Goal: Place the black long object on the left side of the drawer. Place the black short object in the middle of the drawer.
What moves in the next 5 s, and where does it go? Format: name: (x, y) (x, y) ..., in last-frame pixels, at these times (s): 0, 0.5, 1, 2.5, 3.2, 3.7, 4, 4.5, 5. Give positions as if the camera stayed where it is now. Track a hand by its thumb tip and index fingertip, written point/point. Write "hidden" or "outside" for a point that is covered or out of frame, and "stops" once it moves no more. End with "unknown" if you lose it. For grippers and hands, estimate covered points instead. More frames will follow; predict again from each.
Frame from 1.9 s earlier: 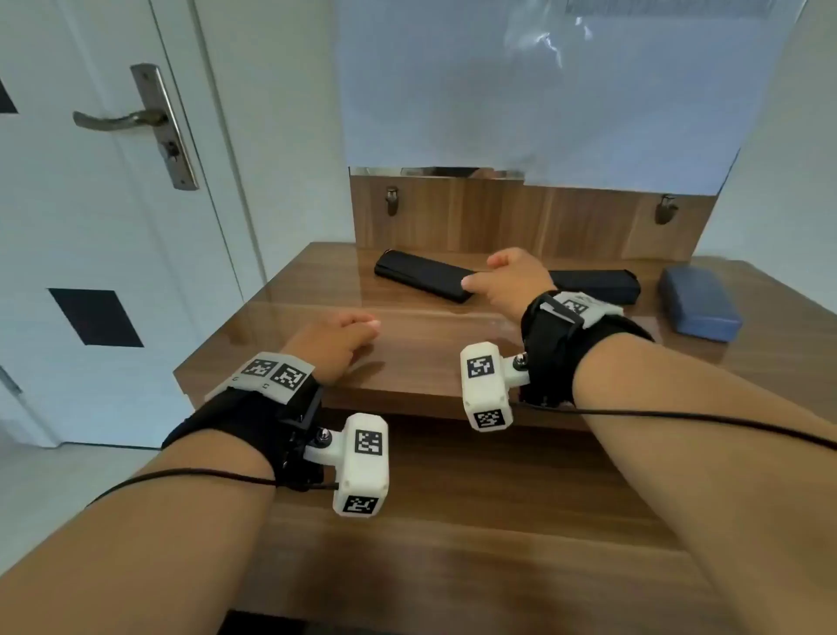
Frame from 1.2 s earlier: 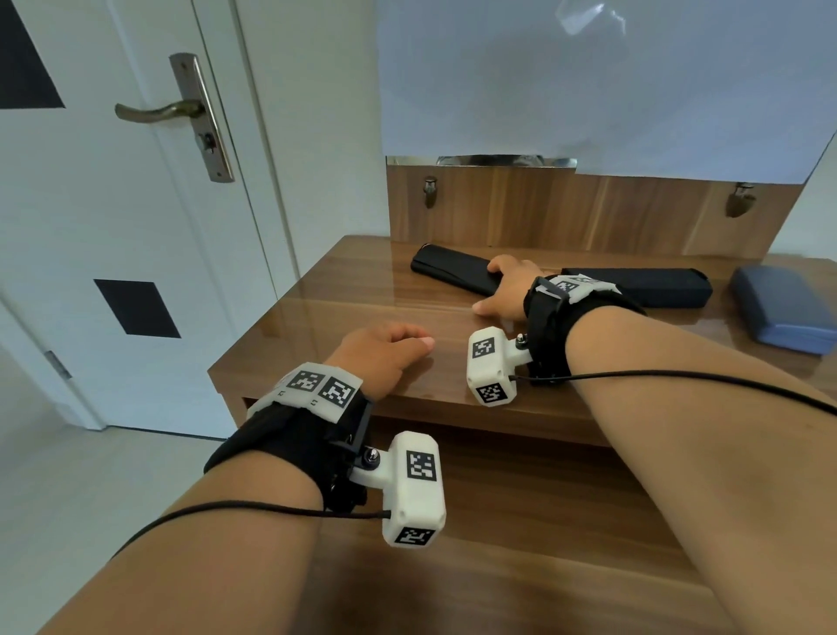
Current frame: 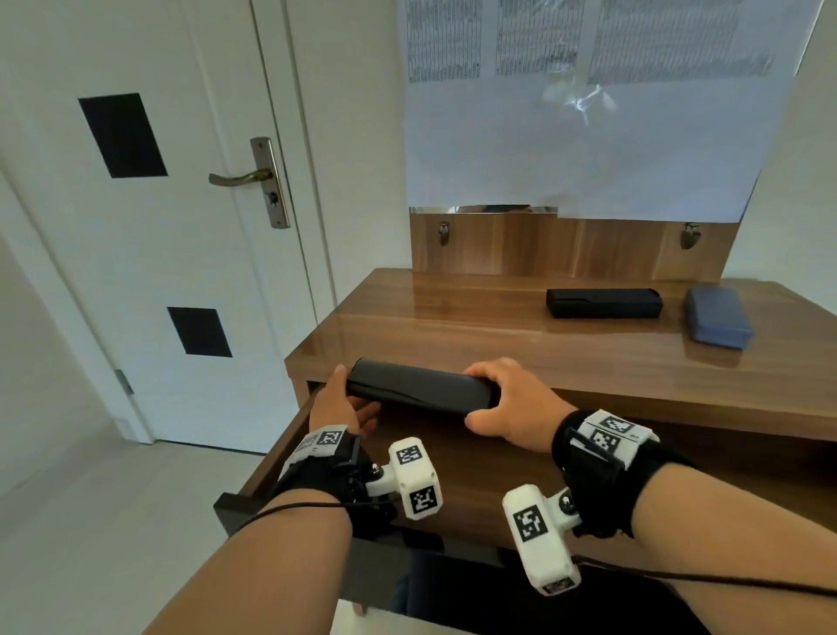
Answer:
long black case: (421, 388) (397, 426) (386, 438) (369, 427) stops
short black case: (603, 302) (603, 302) (603, 302) (603, 302) (582, 305) (570, 332) (517, 379) (465, 438) (473, 438)
left hand: (350, 365)/(358, 377) (322, 408)/(332, 435) (348, 425)/(351, 443) (422, 382)/(435, 396) (435, 393)/(445, 406) (432, 392)/(442, 405) (431, 391)/(440, 402) (412, 405)/(420, 411) (445, 421)/(449, 426)
right hand: (459, 417)/(457, 374) (431, 454)/(433, 416) (408, 461)/(423, 411) (553, 331)/(552, 306) (586, 319)/(604, 317) (573, 353)/(576, 321) (529, 406)/(524, 361) (493, 466)/(498, 416) (504, 457)/(496, 420)

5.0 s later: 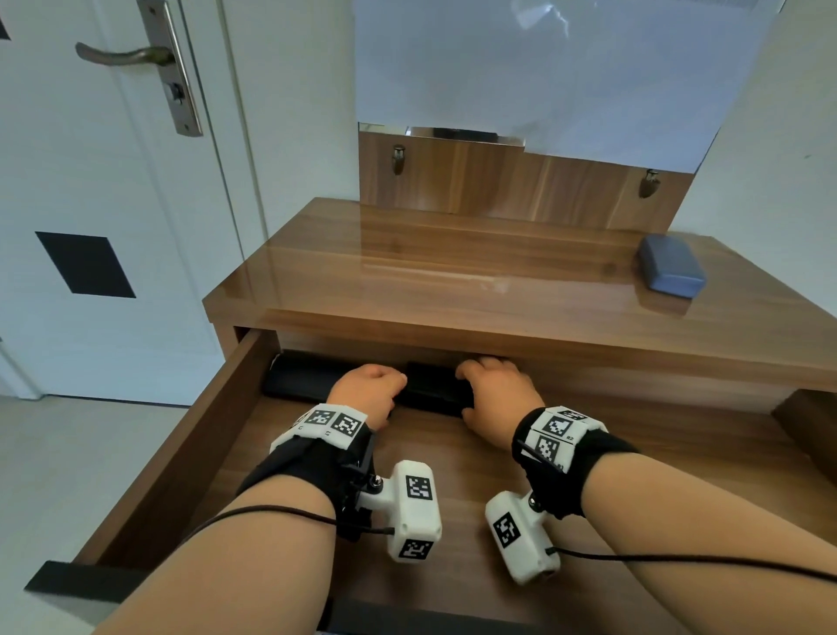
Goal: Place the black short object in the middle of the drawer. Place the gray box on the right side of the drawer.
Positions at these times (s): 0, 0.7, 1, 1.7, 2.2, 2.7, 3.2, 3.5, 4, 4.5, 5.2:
short black case: (432, 389) (459, 391) (519, 400) stops
gray box: (671, 264) (671, 264) (671, 264) (671, 264) (660, 257) (620, 292) (587, 384) (593, 408) (617, 411) (602, 411) (602, 404)
left hand: (403, 371)/(408, 377) (413, 338)/(424, 342) (469, 295)/(480, 301) (525, 304)/(531, 303) (528, 305)/(533, 303) (532, 325)/(545, 317) (508, 380)/(500, 350) (527, 409)/(520, 390) (520, 423)/(513, 405) (528, 411)/(496, 381) (525, 410)/(503, 386)
right hand: (464, 407)/(455, 369) (484, 388)/(475, 365) (579, 319)/(576, 293) (636, 273)/(679, 248) (634, 286)/(656, 288) (635, 335)/(642, 269) (632, 435)/(592, 351) (636, 445)/(596, 377) (664, 444)/(622, 383) (649, 437)/(609, 388) (617, 424)/(640, 389)

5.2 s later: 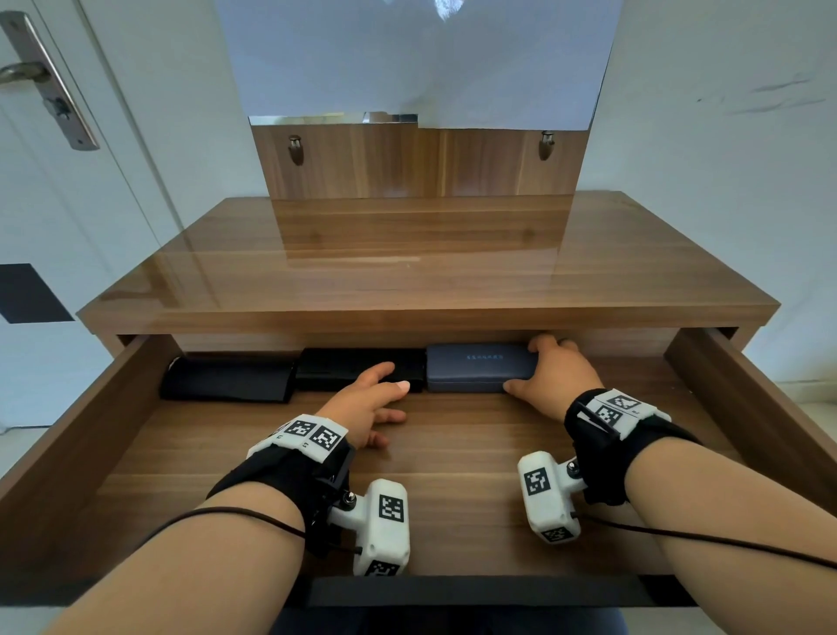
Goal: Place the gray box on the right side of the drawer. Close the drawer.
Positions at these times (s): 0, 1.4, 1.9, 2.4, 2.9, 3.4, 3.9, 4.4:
gray box: (480, 367) (482, 406) (482, 406) (482, 406) hidden hidden hidden hidden
wooden drawer with black front: (438, 474) (438, 474) (438, 474) (426, 450) (422, 396) (416, 372) (414, 366) (411, 367)
left hand: (404, 381)/(394, 361) (379, 325)/(385, 328) (369, 347)/(377, 355) (362, 339)/(369, 345) (360, 318)/(366, 321) (370, 318)/(357, 286) (362, 322)/(364, 298) (348, 299)/(350, 286)
right hand: (504, 384)/(531, 348) (509, 417)/(505, 385) (495, 608)/(461, 516) (481, 533)/(453, 460) (462, 398)/(463, 329) (457, 342)/(476, 301) (458, 332)/(479, 300) (450, 324)/(475, 303)

